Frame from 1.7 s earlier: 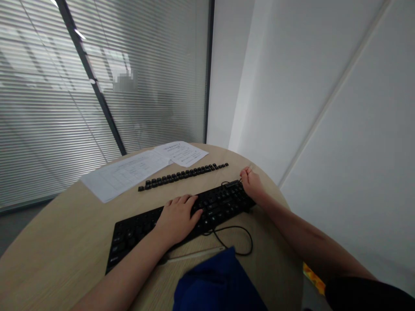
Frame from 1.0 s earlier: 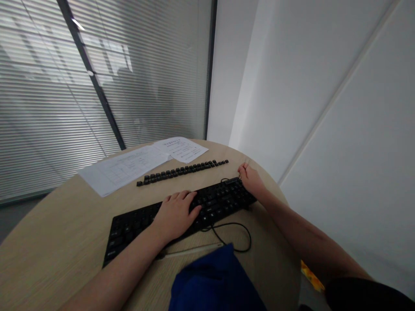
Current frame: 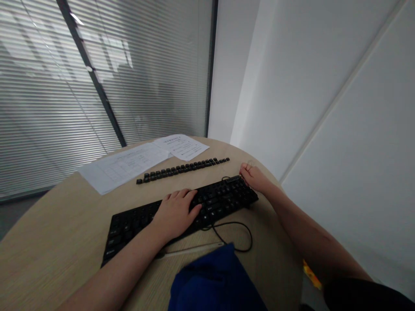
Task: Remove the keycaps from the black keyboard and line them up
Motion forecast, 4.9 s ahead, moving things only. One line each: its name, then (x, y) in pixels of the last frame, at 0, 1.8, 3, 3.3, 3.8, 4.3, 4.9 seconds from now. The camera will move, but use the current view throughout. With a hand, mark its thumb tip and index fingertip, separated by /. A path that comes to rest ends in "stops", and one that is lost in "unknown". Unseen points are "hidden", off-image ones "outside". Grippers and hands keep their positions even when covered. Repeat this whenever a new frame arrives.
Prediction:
wire keycap puller with black handle: (246, 168) (250, 172) (222, 207) (233, 188) (237, 186) (226, 201) hidden
black keycap: hidden (236, 179) (202, 201) (195, 191) (199, 193) (208, 199) (237, 160)
left hand: (199, 204)/(197, 193) (199, 205)/(197, 192) (205, 200)/(202, 204) (198, 192)/(194, 196) (204, 193)/(200, 196) (212, 199)/(207, 202) (200, 206)/(199, 193)
right hand: (241, 169)/(242, 176) (245, 168)/(240, 175) (220, 208)/(220, 212) (230, 184)/(229, 191) (243, 177)/(231, 186) (213, 206)/(210, 198) (237, 161)/(238, 159)

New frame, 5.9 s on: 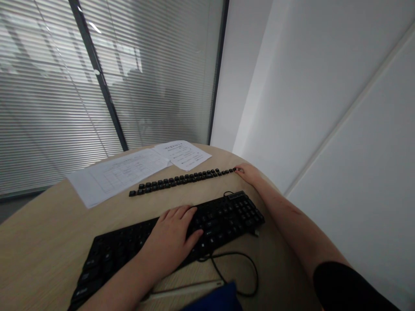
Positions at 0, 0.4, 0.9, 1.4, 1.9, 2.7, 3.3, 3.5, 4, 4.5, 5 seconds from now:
wire keycap puller with black handle: hidden hidden (263, 172) (260, 182) (256, 183) (254, 183) (252, 185) (251, 186) (251, 186) (255, 185) (258, 184)
right hand: (235, 171)/(235, 168) (239, 166)/(238, 164) (266, 157)/(257, 168) (259, 176)/(256, 179) (253, 180)/(252, 184) (251, 182)/(250, 187) (249, 185)/(248, 189) (248, 185)/(248, 189) (248, 187)/(247, 190) (251, 183)/(249, 186) (254, 182)/(252, 185)

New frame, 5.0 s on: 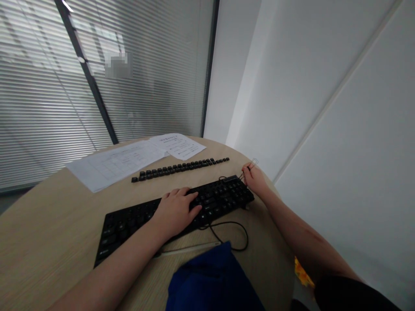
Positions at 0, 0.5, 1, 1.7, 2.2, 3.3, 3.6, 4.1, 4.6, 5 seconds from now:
right hand: (245, 168)/(243, 171) (244, 168)/(243, 171) (245, 168)/(243, 171) (246, 169)/(244, 171) (241, 168)/(239, 174) (245, 171)/(242, 177) (241, 170)/(239, 179) (242, 171)/(240, 180) (243, 171)/(241, 179) (246, 171)/(243, 178)

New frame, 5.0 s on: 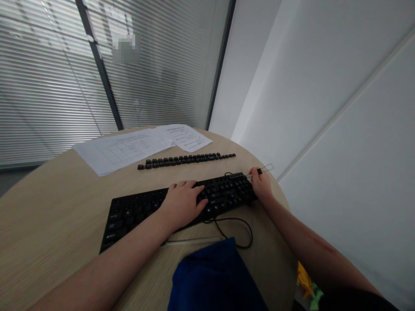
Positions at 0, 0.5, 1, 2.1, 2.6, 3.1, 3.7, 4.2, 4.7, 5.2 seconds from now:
wire keycap puller with black handle: (259, 172) hidden hidden (222, 196) (223, 195) (235, 186) (230, 196) hidden hidden hidden
black keycap: (246, 179) hidden hidden (207, 184) (206, 184) (201, 175) (215, 189) (245, 157) (240, 154) (238, 154)
left hand: (206, 199)/(204, 188) (206, 199)/(203, 188) (205, 196)/(204, 184) (208, 186)/(208, 188) (208, 187)/(207, 189) (202, 176)/(201, 180) (219, 193)/(217, 197) (203, 196)/(201, 182) (201, 198)/(199, 184) (200, 197)/(198, 184)

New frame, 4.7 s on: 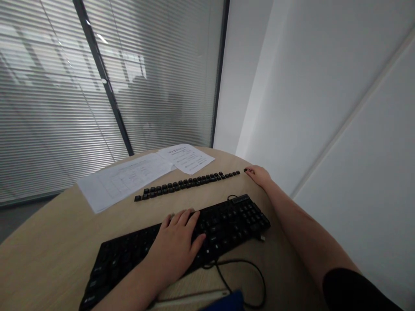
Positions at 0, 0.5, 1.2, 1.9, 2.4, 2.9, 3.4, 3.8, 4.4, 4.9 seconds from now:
black keycap: (246, 170) (244, 171) (244, 171) (244, 170) (243, 171) (243, 171) (244, 171) (244, 170) (252, 159) hidden
left hand: (202, 233)/(200, 214) (201, 232)/(199, 214) (201, 232)/(199, 214) (202, 233)/(199, 214) (202, 233)/(199, 214) (202, 233)/(200, 214) (202, 233)/(200, 214) (202, 233)/(199, 214) (210, 231)/(206, 213) (164, 206)/(164, 205)
right hand: (246, 172)/(244, 170) (243, 173)/(240, 170) (242, 173)/(240, 170) (243, 173)/(240, 170) (243, 173)/(240, 170) (243, 172)/(240, 170) (243, 172)/(240, 170) (244, 172)/(241, 169) (257, 160)/(251, 160) (246, 143)/(226, 163)

